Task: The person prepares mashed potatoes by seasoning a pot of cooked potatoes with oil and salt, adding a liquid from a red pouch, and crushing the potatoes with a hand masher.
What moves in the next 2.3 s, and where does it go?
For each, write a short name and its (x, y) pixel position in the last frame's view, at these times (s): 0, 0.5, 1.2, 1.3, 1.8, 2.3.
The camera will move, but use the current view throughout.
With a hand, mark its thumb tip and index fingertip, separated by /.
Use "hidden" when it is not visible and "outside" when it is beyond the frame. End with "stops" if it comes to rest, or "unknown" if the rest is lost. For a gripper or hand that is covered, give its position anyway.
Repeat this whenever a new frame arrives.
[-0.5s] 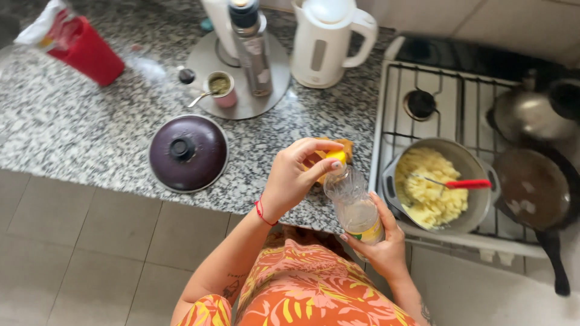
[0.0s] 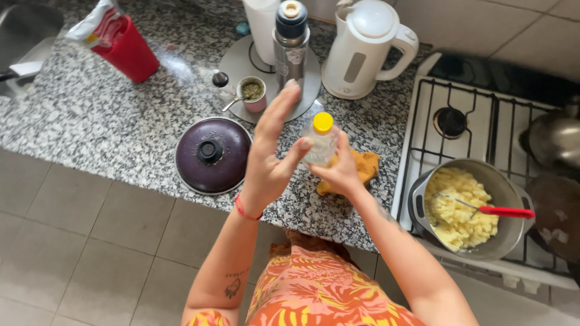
clear oil bottle with yellow cap: (321, 145) (305, 136) stops
orange cloth: (359, 169) (359, 169) (414, 215) (421, 217) (415, 221) (420, 218)
potato masher with red handle: (485, 209) (485, 209) (511, 229) (496, 231) (505, 188) (472, 187)
left hand: (309, 136)/(297, 93) (332, 192)/(330, 180) (402, 209)/(392, 197) (409, 209)/(397, 198) (396, 201)/(394, 204) (407, 198)/(401, 202)
right hand: (303, 167)/(327, 128) (371, 190)/(393, 174) (569, 227)/(553, 250) (531, 224)/(525, 243) (558, 167)/(519, 184) (503, 180)/(492, 187)

